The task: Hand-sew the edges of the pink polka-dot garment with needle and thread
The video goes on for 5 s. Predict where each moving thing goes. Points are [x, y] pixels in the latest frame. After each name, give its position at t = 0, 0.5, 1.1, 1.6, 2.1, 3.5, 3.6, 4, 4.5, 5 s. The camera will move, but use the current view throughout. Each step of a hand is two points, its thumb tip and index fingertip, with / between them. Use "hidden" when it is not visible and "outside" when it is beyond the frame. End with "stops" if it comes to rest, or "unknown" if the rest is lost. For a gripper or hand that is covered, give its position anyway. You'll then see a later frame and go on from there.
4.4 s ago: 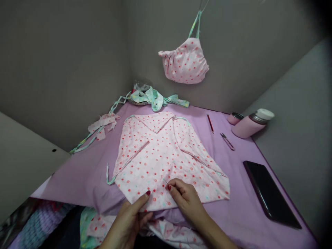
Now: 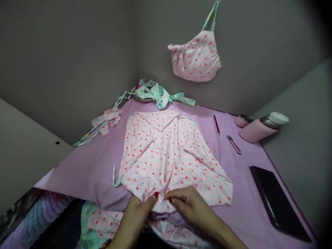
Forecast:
left hand: [160, 192]/[160, 188] [160, 194]/[162, 187] [160, 192]/[160, 190] [161, 193]/[162, 195] [158, 193]/[159, 193] [157, 194]/[159, 193] [158, 194]/[161, 191] [157, 191]/[159, 194] [156, 190]/[156, 196] [158, 191]/[157, 198]
right hand: [174, 200]/[163, 206] [169, 199]/[165, 209] [170, 199]/[161, 199] [167, 197]/[159, 199] [168, 198]/[161, 201] [167, 199]/[162, 205] stops

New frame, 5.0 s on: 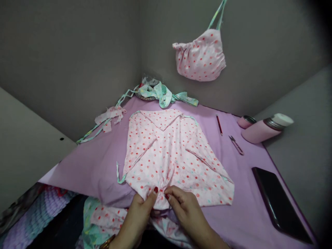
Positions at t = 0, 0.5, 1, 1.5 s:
left hand: [160, 189]/[159, 195] [160, 191]/[162, 193] stops
right hand: [168, 196]/[165, 202] [167, 195]/[165, 197] [165, 188]/[162, 191] [158, 192]/[157, 195]

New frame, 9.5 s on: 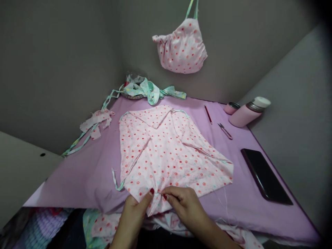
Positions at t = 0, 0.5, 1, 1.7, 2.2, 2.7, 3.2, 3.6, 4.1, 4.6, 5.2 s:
right hand: [168, 195]/[158, 198] [166, 195]/[160, 199] [165, 195]/[160, 200] [164, 195]/[164, 201] [164, 194]/[159, 199] [161, 195]/[155, 198] stops

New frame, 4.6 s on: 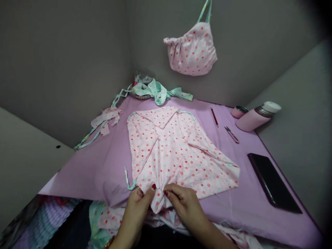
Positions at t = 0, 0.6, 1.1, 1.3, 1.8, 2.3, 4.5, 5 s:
sewing needle with white thread: [162, 190] [162, 191] [162, 190] [162, 190] [161, 190] [162, 190] hidden [177, 151]
left hand: [159, 186]/[157, 195] [159, 187]/[156, 196] [157, 188]/[155, 185] [157, 188]/[156, 185] [157, 189]/[153, 194] [156, 183]/[150, 193] unknown
right hand: [167, 193]/[161, 197] [166, 192]/[163, 198] [167, 192]/[160, 196] [167, 193]/[160, 197] [165, 192]/[162, 198] [166, 192]/[162, 198] [159, 187]/[159, 193] [177, 144]/[172, 155]

